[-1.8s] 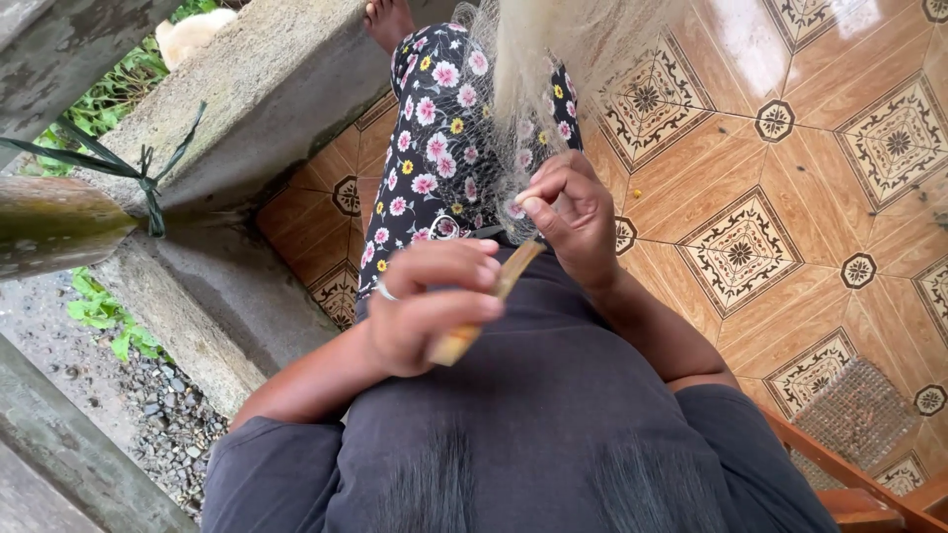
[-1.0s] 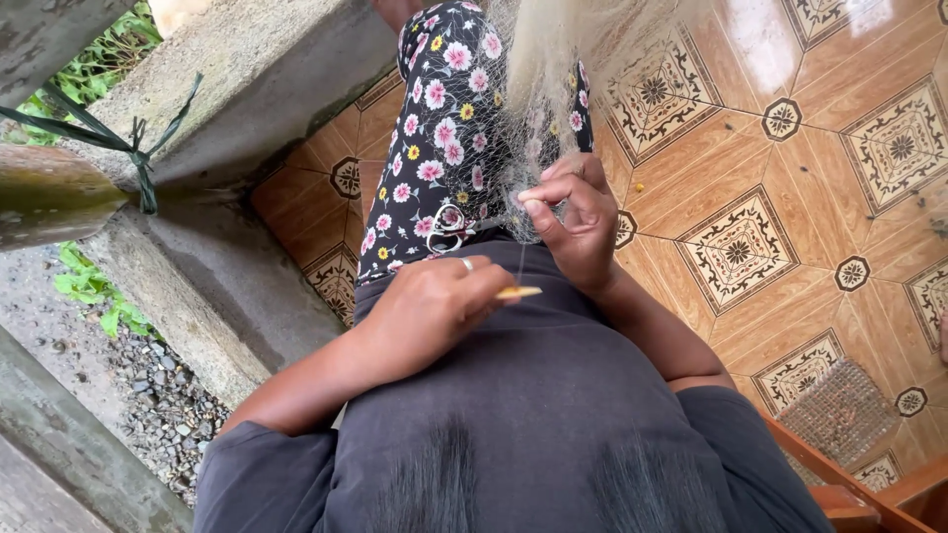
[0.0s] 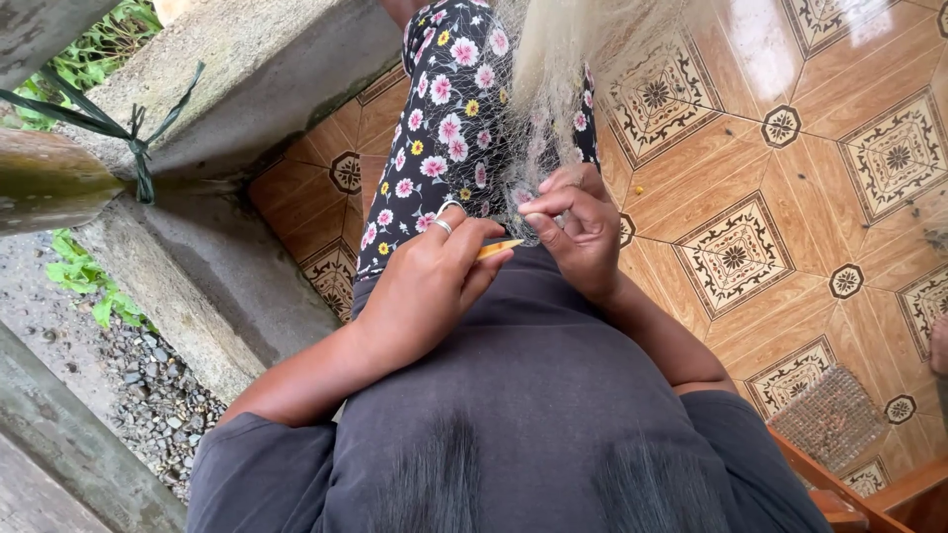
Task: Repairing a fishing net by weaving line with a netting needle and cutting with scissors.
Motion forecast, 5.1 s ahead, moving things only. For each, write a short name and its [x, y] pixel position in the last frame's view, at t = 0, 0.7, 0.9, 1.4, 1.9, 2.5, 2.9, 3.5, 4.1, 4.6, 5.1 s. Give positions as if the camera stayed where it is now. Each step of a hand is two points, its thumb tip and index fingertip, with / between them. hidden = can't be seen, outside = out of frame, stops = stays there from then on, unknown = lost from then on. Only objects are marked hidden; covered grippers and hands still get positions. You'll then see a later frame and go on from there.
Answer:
wooden netting needle: [490, 249] [509, 266] [511, 263] [513, 259] [513, 257] [519, 261] [512, 258] [519, 260] [528, 272] [448, 264] [464, 197]
left hand: [501, 254]/[500, 232] [511, 265]/[520, 252] [507, 265]/[506, 258] [505, 262]/[498, 256] [506, 261]/[500, 252] [507, 261]/[504, 256] [511, 257]/[502, 254] [514, 264]/[504, 253] [515, 270]/[513, 260] [490, 249]/[484, 231] [510, 202]/[510, 206]
right hand: [530, 216]/[526, 208] [532, 221]/[527, 213] [531, 222]/[527, 216] [525, 230]/[521, 224] [522, 236]/[516, 232] [531, 230]/[524, 232] [531, 226]/[524, 225] [527, 236]/[527, 231] [533, 232]/[533, 233] [560, 214]/[560, 216] [550, 211]/[548, 212]

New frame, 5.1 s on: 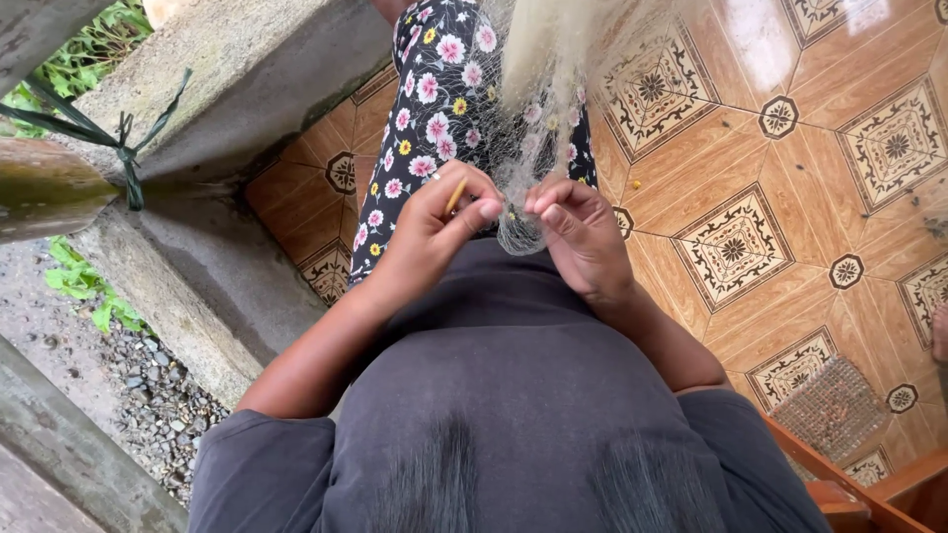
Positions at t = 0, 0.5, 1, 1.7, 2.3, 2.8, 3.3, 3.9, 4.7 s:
wooden netting needle: [453, 198] [454, 203] [451, 245] [486, 242] [476, 218] [468, 198] [458, 191] [455, 201] [453, 197]
left hand: [499, 202]/[499, 207] [495, 204]/[497, 199] [483, 214]/[485, 189] [526, 233]/[530, 216] [520, 211]/[522, 206] [517, 202]/[516, 200] [511, 191]/[516, 189] [511, 204]/[519, 197] [507, 199]/[514, 192]
right hand: [541, 210]/[540, 212] [533, 213]/[530, 216] [528, 221]/[527, 225] [525, 224]/[524, 221] [524, 222]/[526, 219] [512, 229]/[524, 210] [527, 213]/[537, 201] [511, 219]/[509, 188] [517, 217]/[520, 205]

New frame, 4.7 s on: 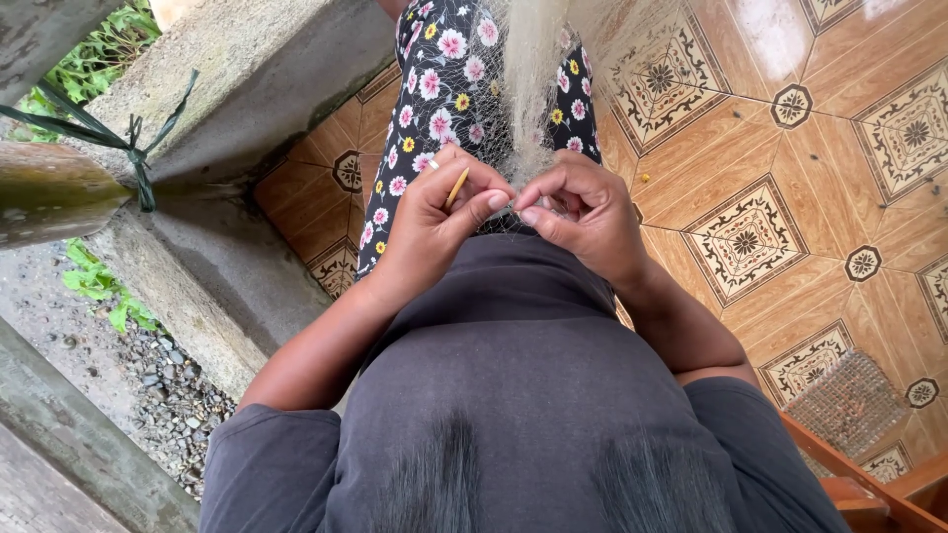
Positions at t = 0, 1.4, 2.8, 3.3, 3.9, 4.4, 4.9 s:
wooden netting needle: [455, 191] [455, 208] [475, 189] [482, 185] [471, 182] [471, 187] [486, 193]
left hand: [509, 192]/[517, 185] [506, 187]/[510, 188] [536, 190]/[522, 177] [529, 188]/[521, 181] [537, 193]/[527, 176] [526, 191]/[522, 186] [534, 195]/[526, 194]
right hand: [520, 210]/[523, 199] [524, 213]/[523, 206] [538, 173]/[536, 171] [539, 169]/[534, 169] [539, 168]/[536, 169] [531, 185]/[533, 179] [534, 186]/[537, 187]

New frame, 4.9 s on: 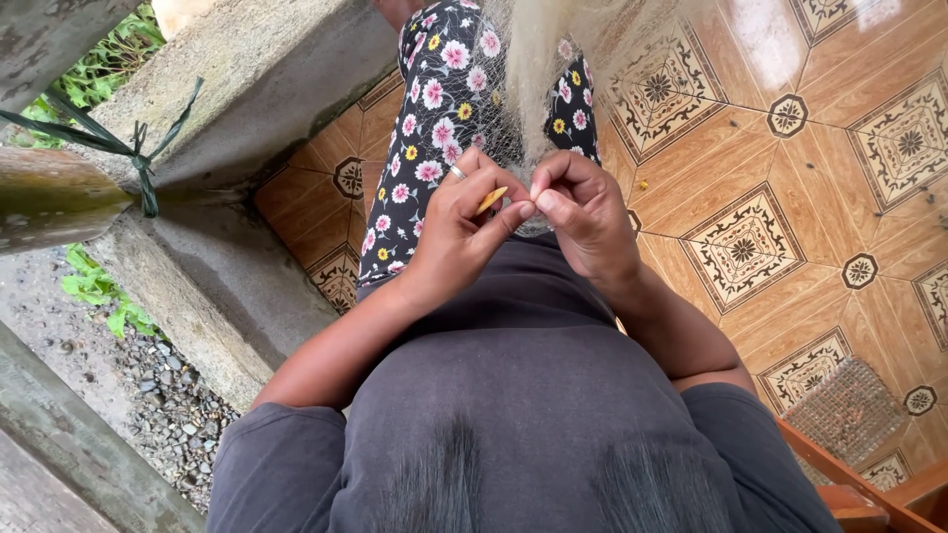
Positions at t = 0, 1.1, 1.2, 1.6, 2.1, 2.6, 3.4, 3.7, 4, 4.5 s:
wooden netting needle: [489, 200] [470, 197] [467, 190] [464, 183] [466, 186] [459, 196] [484, 237] [478, 227] [464, 219] [449, 207]
left hand: [536, 202]/[528, 201] [520, 192]/[520, 189] [515, 183]/[517, 181] [513, 178]/[513, 181] [511, 179]/[512, 182] [511, 187]/[509, 190] [528, 223]/[520, 221] [522, 219]/[520, 214] [520, 213]/[514, 189] [519, 203]/[514, 183]
right hand: [536, 194]/[538, 194] [532, 192]/[529, 187] [533, 192]/[529, 188] [549, 187]/[536, 186] [587, 170]/[566, 213] [580, 188]/[566, 164] [544, 189]/[526, 195] [522, 202]/[524, 200] [538, 181]/[536, 184] [541, 190]/[542, 191]

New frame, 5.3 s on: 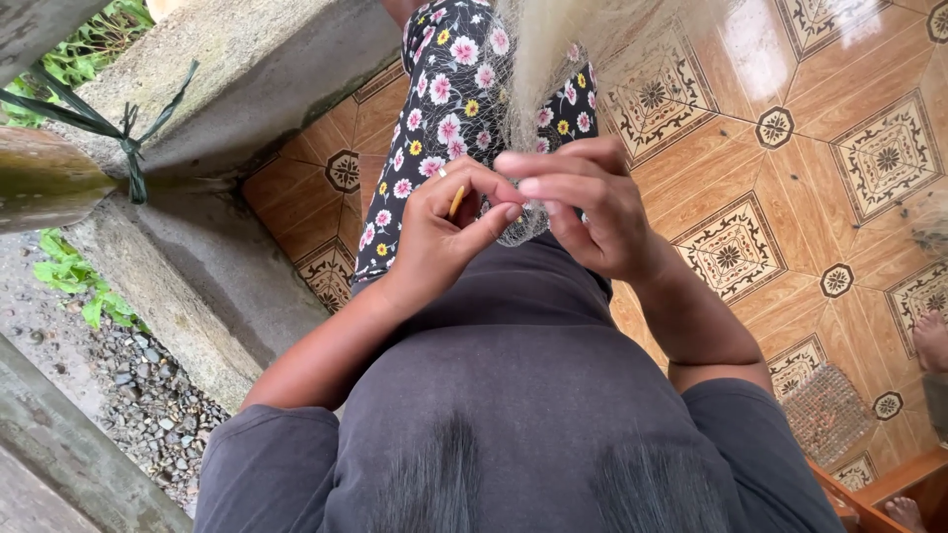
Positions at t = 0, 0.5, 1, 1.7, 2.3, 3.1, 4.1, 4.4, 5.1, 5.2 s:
wooden netting needle: [456, 200] [454, 193] [472, 191] [474, 210] [465, 183] [473, 192] [452, 215] [482, 247] [464, 207] [466, 214]
pale nylon fishing net: [533, 83] [542, 81] [556, 82] [552, 85] [550, 88] [560, 72] [560, 70] [559, 71] [571, 58] [579, 40]
left hand: [518, 204]/[515, 198] [516, 199]/[511, 193] [525, 199]/[524, 191] [511, 190]/[532, 187] [521, 185]/[521, 182] [522, 192]/[524, 193] [500, 198]/[493, 170] [525, 207]/[527, 180] [516, 190]/[514, 184] [521, 197]/[517, 188]
right hand: [547, 196]/[524, 188] [530, 186]/[519, 178] [535, 190]/[533, 194] [543, 188]/[547, 192] [539, 189]/[539, 193] [528, 194]/[528, 191] [561, 168]/[558, 166] [543, 181]/[545, 182] [524, 194]/[523, 181] [522, 197]/[523, 189]

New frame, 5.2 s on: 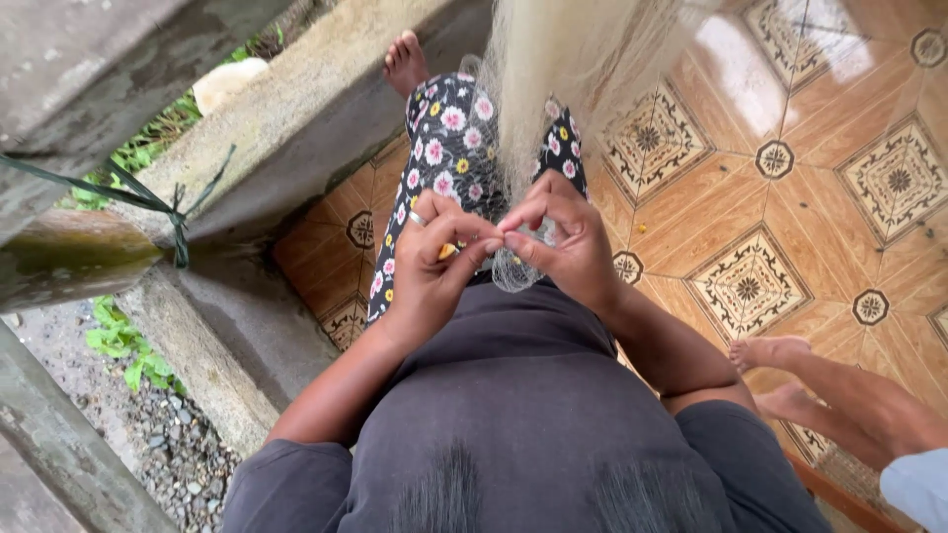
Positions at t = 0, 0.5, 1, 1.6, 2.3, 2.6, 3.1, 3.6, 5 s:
wooden netting needle: [446, 252] [447, 250] [455, 236] [490, 306] [471, 246] [478, 244] stops
small metal scissors: [483, 260] [483, 260] [483, 260] [483, 260] [445, 294] [431, 306] [486, 294] [483, 265] [482, 251]
pale nylon fishing net: [536, 107] [550, 89] [526, 129] [517, 140] [527, 116] [530, 112] [520, 122] [520, 124] [521, 115]
left hand: [500, 237]/[496, 229] [499, 233]/[500, 226] [490, 220]/[489, 224] [505, 307]/[482, 289] [439, 269]/[445, 273] [403, 320]/[412, 302] [486, 323]/[477, 277] [483, 292]/[469, 258] [476, 276]/[472, 245]
right hand: [504, 237]/[505, 230] [509, 237]/[510, 237] [505, 226]/[506, 227] [550, 180]/[550, 183] [527, 183]/[521, 188] [532, 186]/[531, 191] [532, 187]/[529, 193] [527, 193]/[524, 194] [521, 201]/[521, 205]

